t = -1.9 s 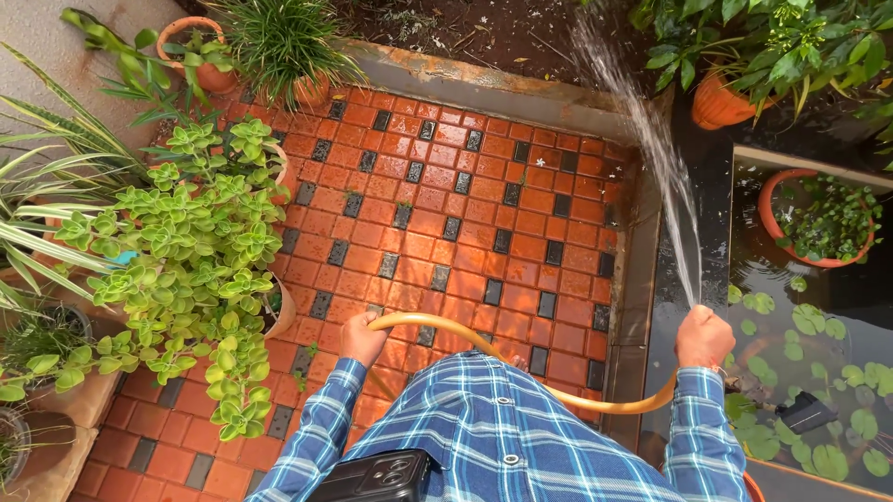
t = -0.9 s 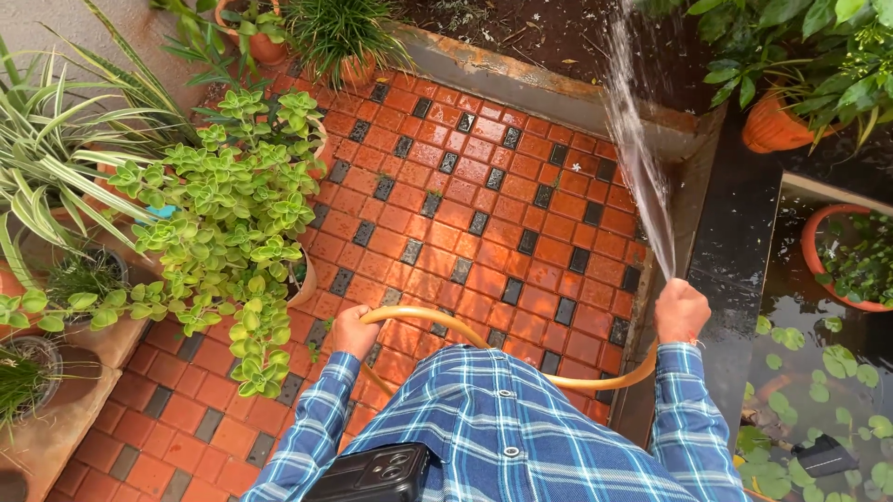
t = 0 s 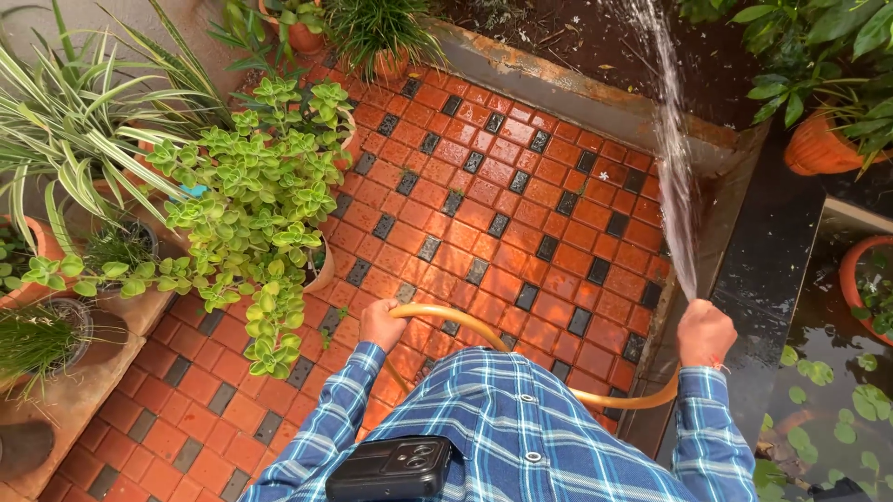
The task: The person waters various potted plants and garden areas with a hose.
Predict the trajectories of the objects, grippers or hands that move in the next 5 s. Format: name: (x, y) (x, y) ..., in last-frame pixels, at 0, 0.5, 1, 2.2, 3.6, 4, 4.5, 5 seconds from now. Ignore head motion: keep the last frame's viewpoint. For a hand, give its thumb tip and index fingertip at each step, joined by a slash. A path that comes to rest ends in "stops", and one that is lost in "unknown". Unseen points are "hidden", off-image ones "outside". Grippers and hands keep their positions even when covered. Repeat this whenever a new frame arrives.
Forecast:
orange garden hose: (578, 395) (575, 395) (610, 404) (575, 391) (602, 421) (604, 419) (607, 404) (597, 393)
left hand: (410, 311)/(401, 316) (411, 312)/(399, 319) (421, 294)/(419, 289) (459, 323)/(449, 319) (445, 283)/(431, 305) (438, 286)/(430, 309) (431, 293)/(425, 316) (421, 297)/(415, 318)
right hand: (710, 301)/(697, 316) (703, 302)/(695, 315) (710, 313)/(693, 329) (738, 313)/(722, 328) (702, 323)/(685, 336) (698, 315)/(686, 332) (686, 294)/(681, 308) (684, 280)/(678, 293)

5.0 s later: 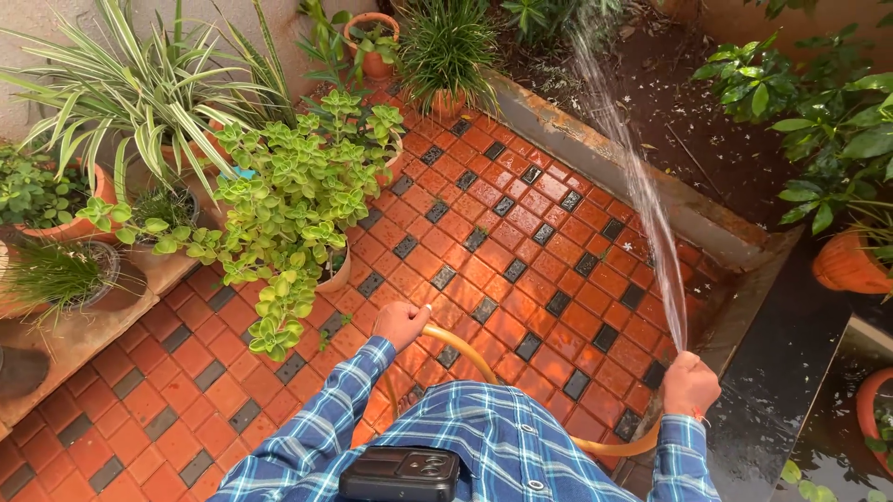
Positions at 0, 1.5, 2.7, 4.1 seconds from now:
orange garden hose: (580, 443) (559, 434) (563, 450) (617, 450)
right hand: (689, 352)/(681, 364) (695, 367)/(686, 378) (717, 416)/(695, 425) (710, 362)/(688, 377)

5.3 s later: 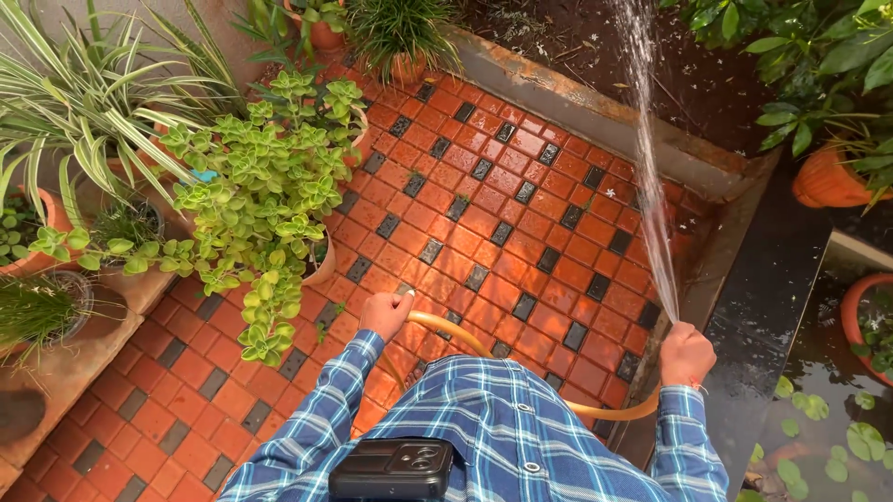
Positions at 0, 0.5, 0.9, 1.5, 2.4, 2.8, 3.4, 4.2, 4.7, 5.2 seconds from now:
orange garden hose: (572, 407) (576, 411) (548, 386) (547, 402) (550, 443) (541, 455) (544, 478) (526, 491) (423, 461) outside
left hand: (410, 294)/(404, 315) (411, 294)/(405, 315) (415, 287)/(406, 304) (445, 282)/(428, 300) (480, 290)/(464, 304) (493, 291)/(476, 301) (506, 310)/(490, 319) (452, 346)/(440, 357) (345, 392)/(340, 414) (264, 458)/(262, 492)
right hand: (692, 323)/(683, 335) (688, 325)/(680, 338) (691, 327)/(688, 336) (730, 394)/(714, 404) outside outside outside (692, 479)/(671, 488) (568, 372)/(573, 384) (512, 368)/(523, 382)

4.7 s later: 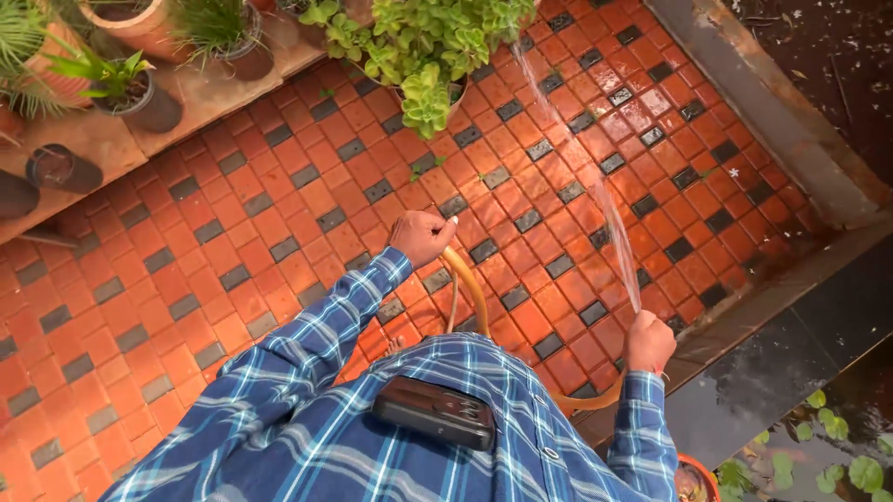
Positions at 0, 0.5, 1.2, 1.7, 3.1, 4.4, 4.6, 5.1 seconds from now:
orange garden hose: (483, 318) (469, 353) (466, 348) (500, 328) (650, 180) (695, 118) stops
left hand: (457, 221)/(440, 240) (368, 242)/(353, 270) (384, 226)/(367, 251) (416, 204)/(394, 231) (541, 125)/(530, 153) (550, 81)/(546, 113) stops
right hand: (641, 310)/(635, 325) (595, 281)/(593, 300) (601, 275)/(598, 294) (630, 235)/(626, 257) (711, 15)/(724, 36) outside outside outside

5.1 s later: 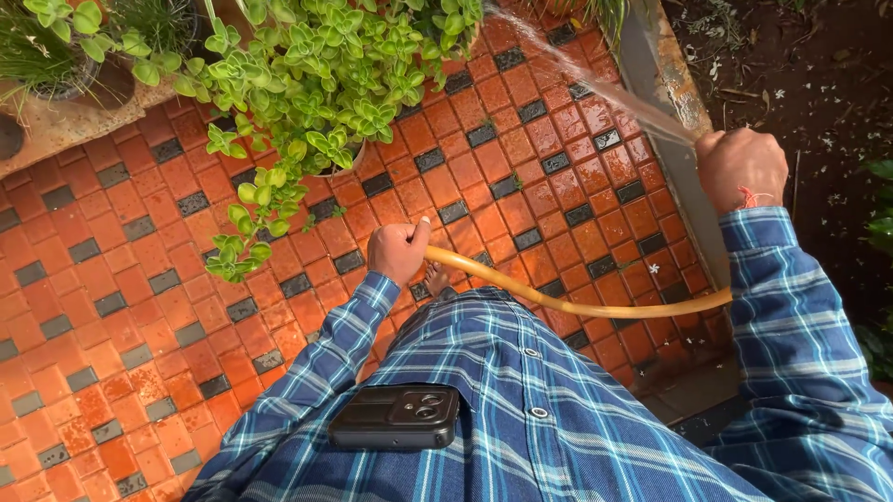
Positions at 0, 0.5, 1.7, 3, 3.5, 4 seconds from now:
orange garden hose: (578, 308) (581, 319) (579, 314) (587, 294) (595, 296) (593, 298)
left hand: (427, 221)/(416, 255) (422, 215)/(410, 248) (425, 211)/(409, 244) (415, 209)/(406, 242) stops
right hand: (723, 132)/(733, 159) (794, 194)/(796, 216) (799, 188)/(790, 209) (836, 138)/(826, 166) (852, 144)/(842, 168) (729, 109)/(739, 134)

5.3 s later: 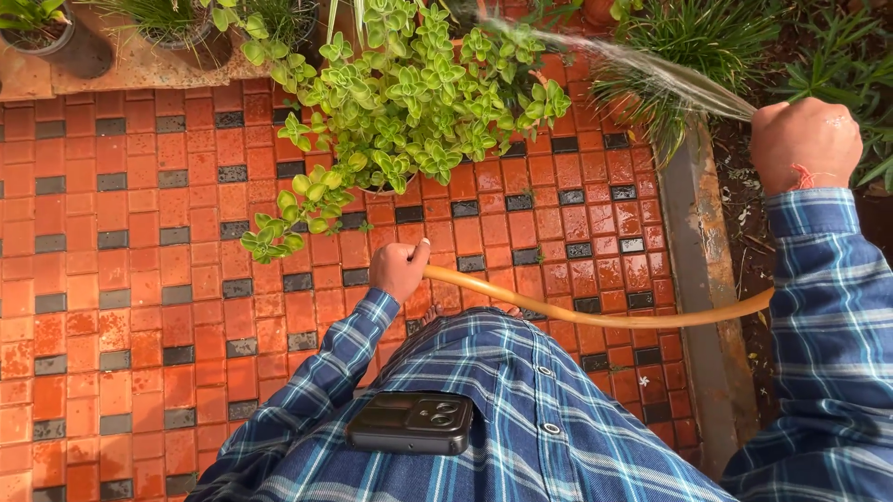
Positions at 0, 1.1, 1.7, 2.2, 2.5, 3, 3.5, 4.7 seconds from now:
orange garden hose: (594, 319) (589, 347) (557, 342) (522, 380) (514, 389) (425, 392) (382, 395) (279, 384)
left hand: (428, 241)/(418, 272) (427, 248)/(414, 279) (374, 276)/(368, 308) (330, 315)/(334, 346) (272, 343)/(287, 371) (134, 384)/(165, 394) (143, 318)/(157, 344) (121, 267)/(135, 298)
right hand: (788, 118)/(794, 140) (762, 174)/(778, 204) (691, 155)/(704, 173) (636, 202)/(646, 220) (604, 216)/(616, 228) (576, 226)/(593, 239) (568, 230)/(585, 246) (521, 260)/(529, 280)

